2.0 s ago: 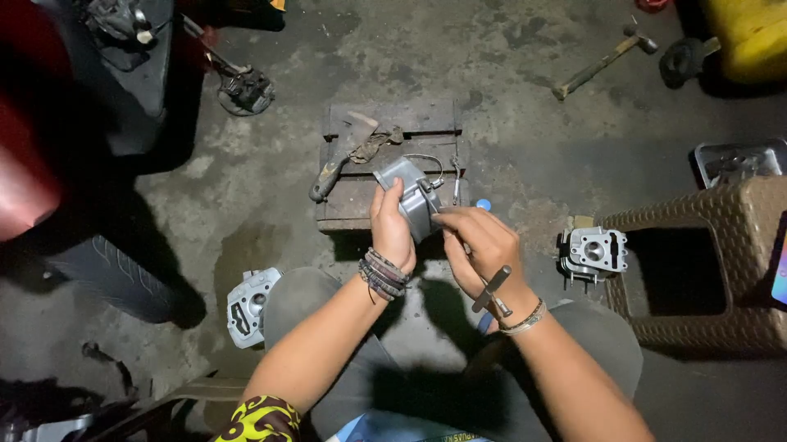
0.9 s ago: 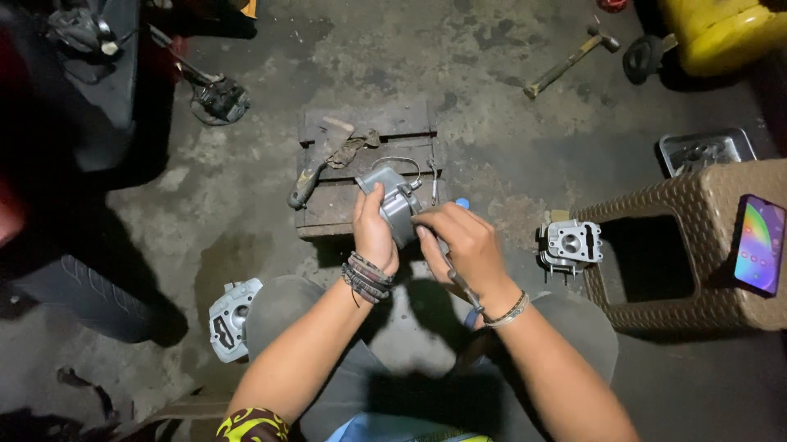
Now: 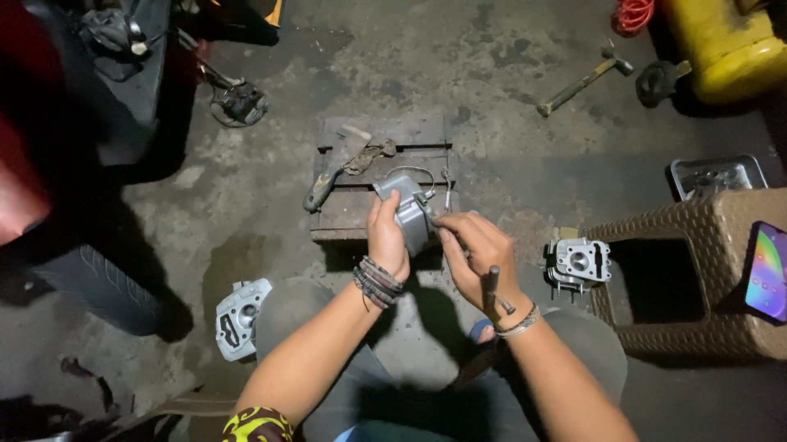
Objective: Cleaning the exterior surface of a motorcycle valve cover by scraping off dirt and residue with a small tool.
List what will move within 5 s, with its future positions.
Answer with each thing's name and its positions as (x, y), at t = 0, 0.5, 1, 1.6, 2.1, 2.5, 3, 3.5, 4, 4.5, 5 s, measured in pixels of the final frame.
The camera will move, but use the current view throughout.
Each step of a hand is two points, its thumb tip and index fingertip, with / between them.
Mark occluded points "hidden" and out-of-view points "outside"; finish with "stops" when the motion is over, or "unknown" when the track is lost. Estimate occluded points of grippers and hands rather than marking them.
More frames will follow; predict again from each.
grey metal valve cover: (407, 211) (407, 217) (406, 211) (406, 212) (400, 204) (400, 206) (403, 212) (407, 213) (414, 224) (418, 224) (412, 220)
T-handle metal scraping tool: (470, 259) (462, 262) (463, 259) (469, 257) (484, 246) (496, 261) (467, 282) (473, 277) (472, 268) (484, 261) (474, 265)
left hand: (394, 189)/(384, 185) (398, 195)/(390, 187) (398, 178)/(378, 182) (390, 191)/(384, 184) (375, 185)/(383, 179) (363, 182)/(383, 186) (373, 184)/(395, 188) (376, 185)/(396, 184) (396, 190)/(407, 198) (398, 193)/(410, 198) (394, 192)/(404, 189)
right hand: (447, 226)/(432, 221) (437, 231)/(427, 223) (437, 228)/(431, 222) (445, 226)/(434, 226) (462, 217)/(453, 214) (474, 220)/(459, 217) (437, 243)/(424, 237) (444, 239)/(430, 232) (449, 229)/(435, 221) (463, 223)/(448, 216) (455, 228)/(438, 225)

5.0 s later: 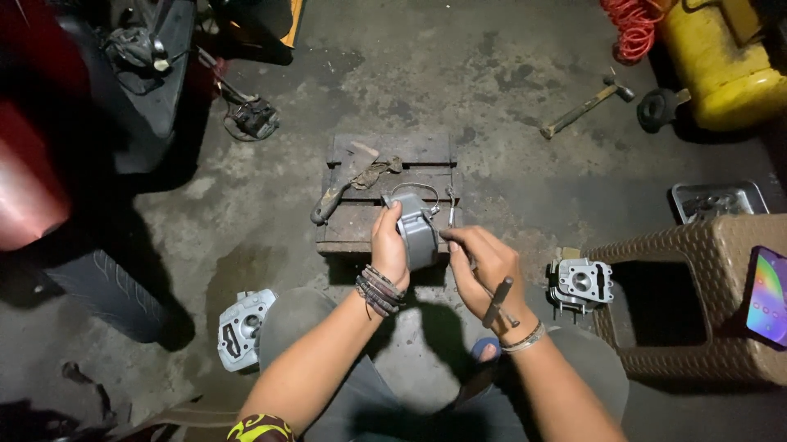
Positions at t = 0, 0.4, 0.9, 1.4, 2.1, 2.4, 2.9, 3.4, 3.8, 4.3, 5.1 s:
grey metal valve cover: (414, 231) (416, 229) (414, 228) (416, 228) (411, 219) (403, 221) (406, 223) (409, 211) (394, 196) (381, 192) (458, 202)
T-handle metal scraping tool: (476, 275) (497, 269) (489, 266) (494, 273) (486, 279) (485, 278) (489, 273) (501, 257) (504, 269) (477, 275) (540, 242)
left hand: (398, 203)/(407, 201) (402, 199)/(396, 191) (396, 204)/(402, 193) (404, 201)/(402, 190) (380, 196)/(399, 194) (369, 190)/(391, 190) (374, 191)/(395, 192) (360, 188)/(386, 183) (340, 180)/(367, 172) (328, 178)/(356, 168) (458, 233)/(454, 225)
right hand: (457, 239)/(441, 236) (475, 231)/(459, 224) (470, 227)/(460, 217) (471, 235)/(456, 227) (464, 241)/(454, 233) (463, 243)/(453, 233) (463, 238)/(451, 233) (481, 223)/(467, 218) (487, 234)/(478, 220) (453, 244)/(444, 235) (507, 213)/(509, 200)

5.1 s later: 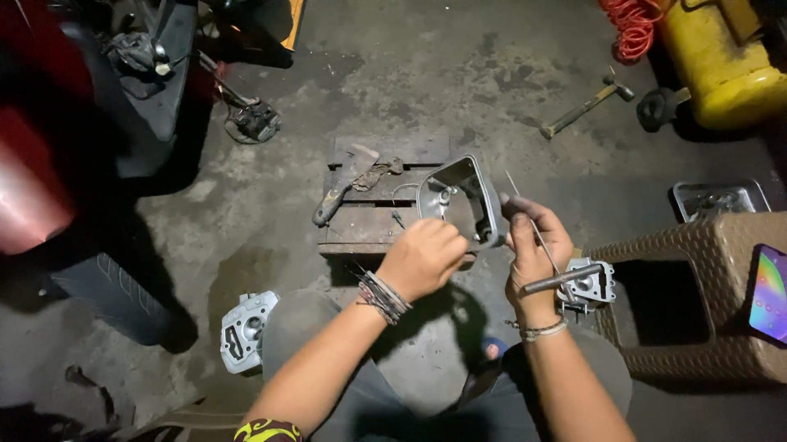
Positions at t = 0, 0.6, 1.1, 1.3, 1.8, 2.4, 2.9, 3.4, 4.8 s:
grey metal valve cover: (460, 203) (471, 212) (456, 215) (445, 209) (451, 223) stops
T-handle metal scraping tool: (542, 243) (547, 251) (538, 249) (556, 234) (505, 250) (503, 247) (496, 246) (500, 252) (501, 263)
left hand: (460, 234)/(456, 226) (435, 228)/(398, 162) (419, 200)/(434, 197) (408, 191)/(428, 192) (427, 202)/(426, 200) (440, 209)/(429, 200) (438, 209)/(429, 202) (439, 209)/(431, 202) (419, 213)/(430, 196)
right hand: (508, 214)/(511, 201) (514, 219)/(521, 203) (519, 205)/(495, 194) (571, 208)/(540, 178) (487, 223)/(473, 211) (485, 224)/(474, 220) (480, 221)/(472, 220) (484, 227)/(474, 217) (485, 235)/(468, 231)

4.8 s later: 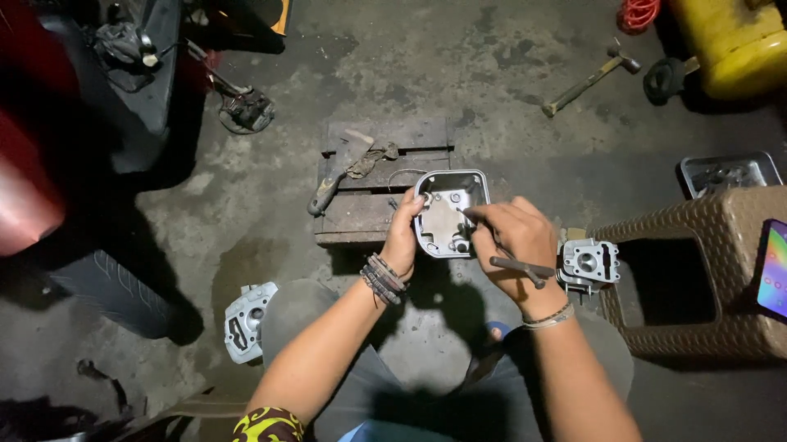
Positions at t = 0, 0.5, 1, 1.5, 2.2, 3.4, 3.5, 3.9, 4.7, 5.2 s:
grey metal valve cover: (451, 214) (448, 214) (457, 238) stops
T-handle metal scraping tool: (502, 249) (498, 248) (522, 245) (531, 235) (535, 229) (510, 236) (509, 237) (504, 241) stops
left hand: (418, 200)/(430, 182) (413, 191)/(429, 188) (429, 195)/(450, 208) (438, 203)/(456, 219) stops
right hand: (485, 221)/(468, 218) (482, 218)/(465, 214) (487, 216)/(479, 213) (494, 204)/(488, 199) (504, 197)/(495, 191) (479, 204)/(472, 202) (479, 206)/(474, 204) (474, 210)/(466, 212) stops

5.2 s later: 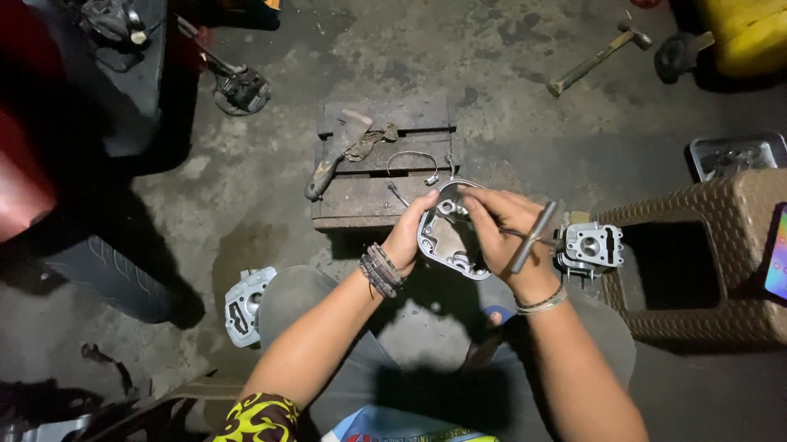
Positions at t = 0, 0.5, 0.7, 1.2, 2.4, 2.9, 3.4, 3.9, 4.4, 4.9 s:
grey metal valve cover: (456, 228) (458, 230) (461, 233) (459, 233) (466, 243) (463, 241) (466, 242) (464, 232) (463, 234) (456, 228)
T-handle metal scraping tool: (504, 230) (504, 232) (509, 229) (493, 234) (518, 233) (512, 250) (500, 245) (498, 244) (504, 252) (502, 250)
left hand: (432, 190)/(453, 203) (434, 189)/(453, 203) (433, 188)/(451, 201) (431, 195)/(447, 201) (442, 190)/(463, 212) (441, 188)/(464, 207) (451, 199)/(456, 200) (430, 196)/(450, 208) (432, 205)/(452, 192) (424, 194)/(446, 184)
right hand: (469, 199)/(462, 195) (474, 194)/(465, 189) (479, 191)/(468, 185) (466, 199)/(457, 193) (484, 201)/(480, 207) (481, 216)/(468, 199) (476, 220)/(468, 207) (468, 217)/(455, 211) (473, 222)/(454, 217) (472, 217)/(453, 209)

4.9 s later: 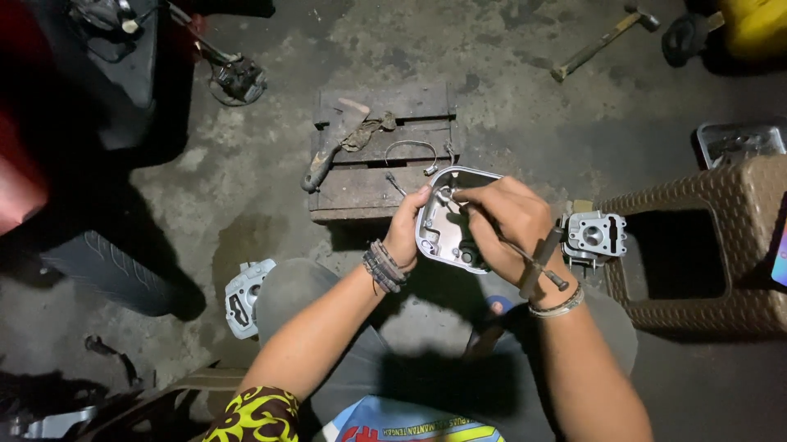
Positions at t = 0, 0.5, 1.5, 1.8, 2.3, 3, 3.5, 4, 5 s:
grey metal valve cover: (460, 220) (464, 224) (447, 202) (448, 203) (448, 201) (453, 205) (454, 209) (445, 202) (443, 198)
T-handle metal scraping tool: (508, 243) (492, 259) (480, 262) (488, 256) (488, 259) (477, 258) (490, 245) stops
left hand: (428, 184)/(450, 175) (421, 198)/(449, 167) (405, 198)/(412, 153) (406, 196)/(419, 155) (400, 193)/(417, 155) (408, 191)/(424, 157) (413, 197)/(428, 165) (397, 196)/(412, 155) (397, 188)/(411, 156)
right hand: (477, 209)/(457, 200) (458, 232)/(443, 226) (450, 241)/(445, 235) (453, 231)/(452, 234) (456, 241)/(450, 245) (450, 239)/(455, 244) (465, 230)/(454, 236) (454, 236)/(448, 238) (453, 228)/(443, 225)

